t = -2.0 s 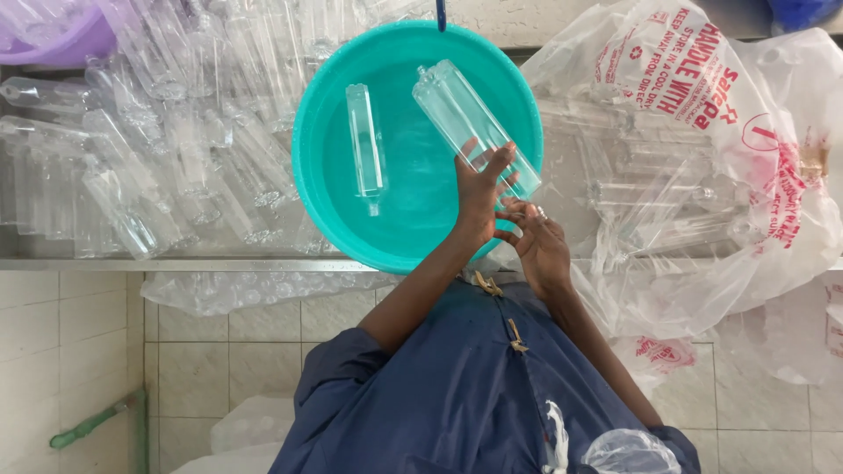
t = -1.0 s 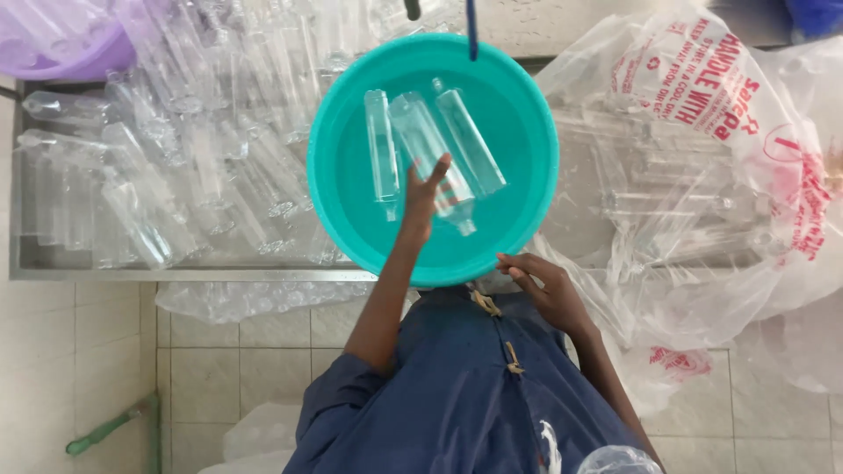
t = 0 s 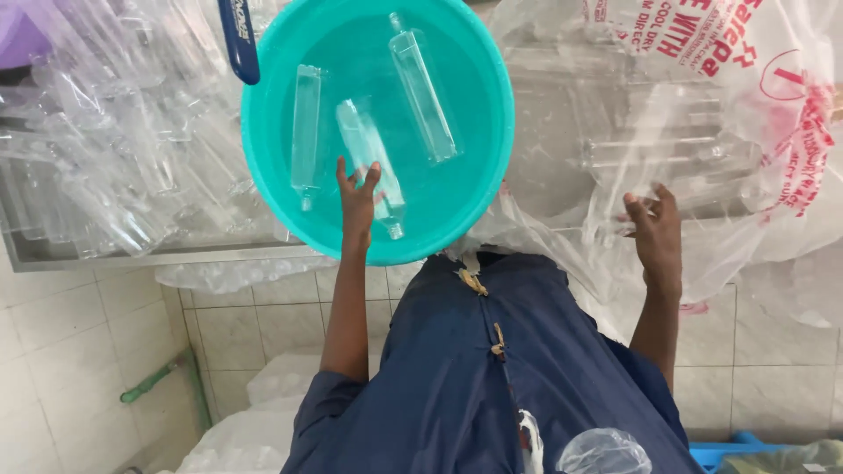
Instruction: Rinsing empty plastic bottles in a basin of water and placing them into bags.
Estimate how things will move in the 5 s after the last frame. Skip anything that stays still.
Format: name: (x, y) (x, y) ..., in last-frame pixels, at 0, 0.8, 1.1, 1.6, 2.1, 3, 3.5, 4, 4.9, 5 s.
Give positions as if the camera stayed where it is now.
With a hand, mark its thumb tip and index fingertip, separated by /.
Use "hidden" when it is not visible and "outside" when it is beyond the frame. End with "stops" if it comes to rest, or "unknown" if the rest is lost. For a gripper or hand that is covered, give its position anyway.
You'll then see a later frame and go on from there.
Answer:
clear plastic bottle: (370, 165) (341, 158) stops
clear plastic bottle: (635, 165) (421, 79) (421, 79) (421, 79) (421, 79) (421, 79) (421, 79) (421, 79) hidden hidden
bunch of clear plastic bottles: hidden (657, 146) (657, 146) (660, 159) (627, 221) (385, 139) (398, 117) stops
clear plastic bottle: hidden hidden hidden hidden hidden hidden hidden hidden (407, 227) (341, 247)
clear plastic bottle: hidden hidden hidden hidden hidden hidden hidden (672, 135) (523, 214) (498, 228)
left hand: (378, 164)/(337, 157) (500, 142)/(496, 111) (559, 83)/(580, 39) (643, 172)/(629, 130) (612, 238)/(594, 211) (330, 209)/(362, 173) (533, 163)/(547, 145) (678, 77)/(667, 35) (411, 243)/(395, 199) (352, 264)/(326, 220)
right hand: (627, 192)/(654, 182) (651, 181)/(658, 176) (680, 189)/(703, 209) (687, 184)/(676, 188) (721, 235)/(639, 222) (444, 146)/(485, 91) (651, 167)/(640, 160) (693, 111)/(683, 115) (516, 261)/(551, 186) (497, 273)/(522, 197)

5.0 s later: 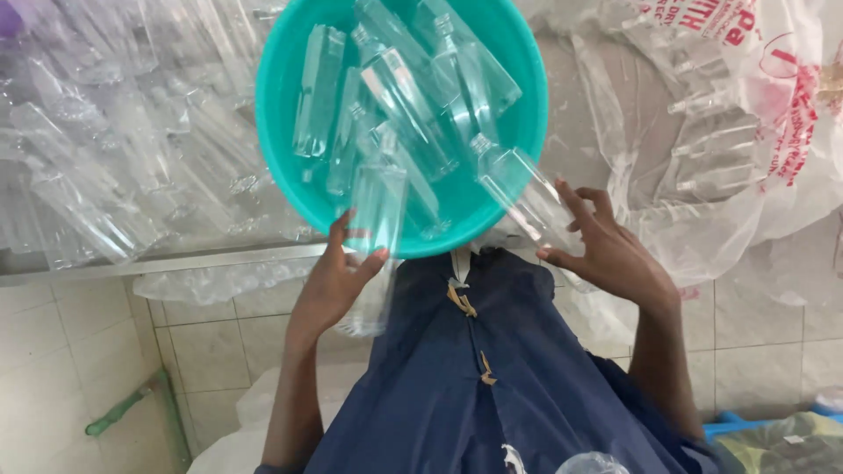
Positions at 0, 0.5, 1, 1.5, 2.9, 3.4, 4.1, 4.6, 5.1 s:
clear plastic bottle: (373, 237) (370, 232) (385, 207) (388, 158) (389, 128) stops
clear plastic bottle: (533, 211) (499, 188) (473, 179) (453, 155) (440, 132) stops
left hand: (389, 252)/(351, 211) (396, 232)/(374, 226) (415, 193)/(389, 165) (407, 170)/(371, 154) (413, 140)/(373, 128) (418, 151)/(377, 137) stops
right hand: (536, 255)/(555, 179) (478, 218)/(487, 185) (446, 174)/(474, 152) (437, 168)/(465, 147) (421, 160)/(441, 126) (419, 162)/(438, 130) (419, 162)/(438, 133) (419, 162)/(436, 135) (419, 164)/(434, 139)

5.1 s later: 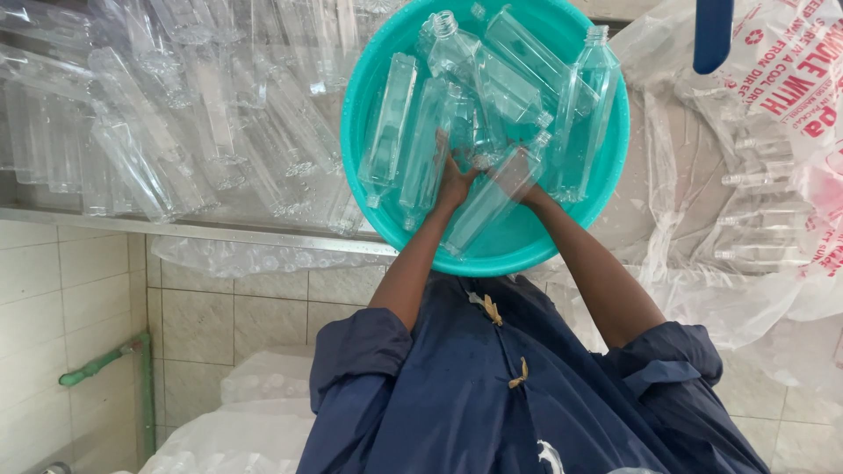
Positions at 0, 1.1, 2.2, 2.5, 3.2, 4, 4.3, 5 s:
right hand: (479, 175)/(496, 154) (479, 175)/(491, 157) (476, 174)/(485, 159) (477, 175)/(484, 161) (475, 174)/(480, 162) (475, 174)/(476, 164) (473, 173)/(473, 164) (471, 174)/(469, 167)

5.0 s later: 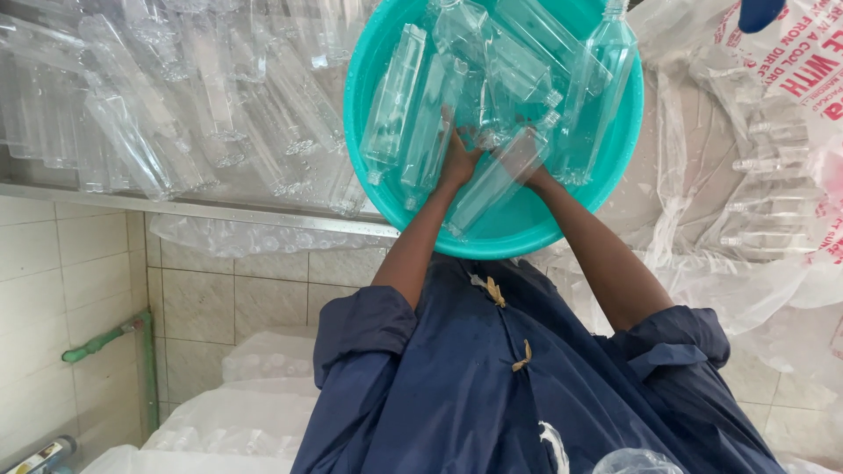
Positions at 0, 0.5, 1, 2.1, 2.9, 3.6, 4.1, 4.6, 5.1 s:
clear plastic bottle: (472, 116) (467, 128) (480, 153) (448, 174) (477, 225) (477, 234) (498, 214) (548, 216) (533, 224)
clear plastic bottle: (510, 129) (513, 149) (543, 165) (594, 194) (531, 228) (535, 235) (553, 209) (608, 209) (594, 218)
left hand: (490, 135)/(453, 111) (490, 149)/(447, 133) (488, 115)/(472, 118) (441, 201)/(415, 163) (485, 233)/(441, 189) (494, 235)/(448, 193) (520, 212)/(478, 173) (572, 205)/(503, 187) (568, 218)/(497, 181)
right hand: (477, 154)/(474, 147) (487, 165)/(480, 157) (542, 144)/(523, 150) (602, 229)/(583, 183) (528, 245)/(536, 207) (532, 250)/(532, 203) (554, 221)/(550, 175) (622, 217)/(590, 204) (596, 225)/(580, 196)

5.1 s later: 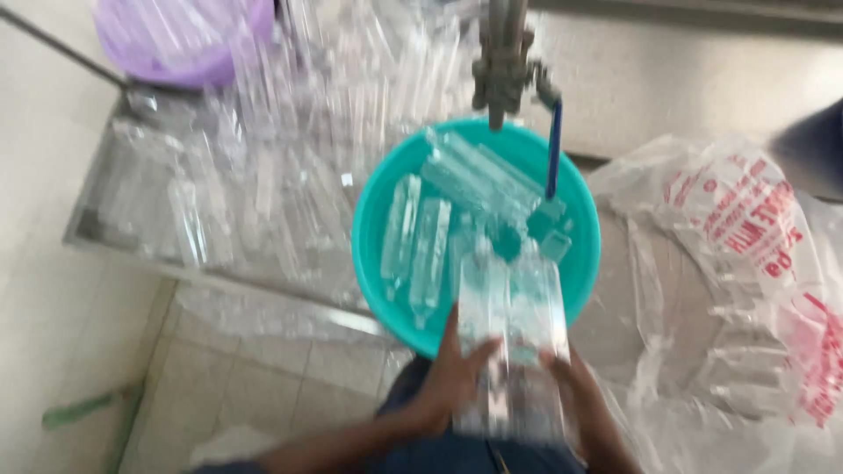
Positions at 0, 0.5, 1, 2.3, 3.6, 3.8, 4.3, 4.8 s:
clear plastic bottle: (482, 340) (442, 301) (414, 301) (413, 311) (427, 299) (406, 305) (299, 166) (333, 121)
clear plastic bottle: (537, 342) (517, 323) (500, 326) (510, 335) (481, 323) (480, 329) (383, 155) (407, 127)
left hand: (508, 337)/(458, 298) (450, 315)/(429, 269) (418, 301)/(403, 263) (411, 292)/(431, 289) (414, 269)/(435, 275) (388, 267)/(416, 275) (297, 174)/(279, 160) (368, 130)/(329, 95)
right hand: (533, 347)/(531, 321) (503, 337)/(489, 314) (461, 321)/(472, 293) (498, 325)/(471, 313) (512, 328)/(496, 307) (493, 320)/(473, 304) (332, 175)/(371, 136) (462, 267)/(468, 252)

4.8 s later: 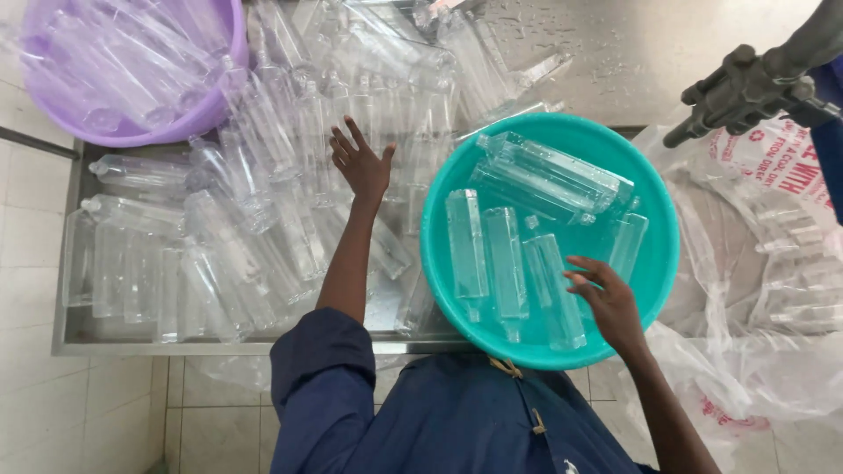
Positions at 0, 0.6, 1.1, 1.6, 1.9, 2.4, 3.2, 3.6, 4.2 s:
clear plastic bottle: (624, 250) (624, 250) (627, 293) (567, 260) (562, 249) (559, 250) (555, 242) stops
clear plastic bottle: (553, 290) (553, 290) (559, 275) (534, 267) (528, 253) (522, 251) (526, 243) stops
left hand: (393, 146)/(347, 118) (434, 223)/(417, 199) (593, 297)/(535, 260) (558, 252)/(511, 247) (559, 249)/(505, 231) (545, 250)/(498, 230) (548, 239)/(496, 215) (559, 222)/(506, 217) (550, 232)/(501, 211)
right hand: (574, 277)/(570, 259) (608, 270)/(660, 253) (615, 308)/(643, 270) (556, 278)/(576, 235) (550, 266)/(573, 225) (539, 264)/(566, 223) (523, 271)/(562, 222) stops

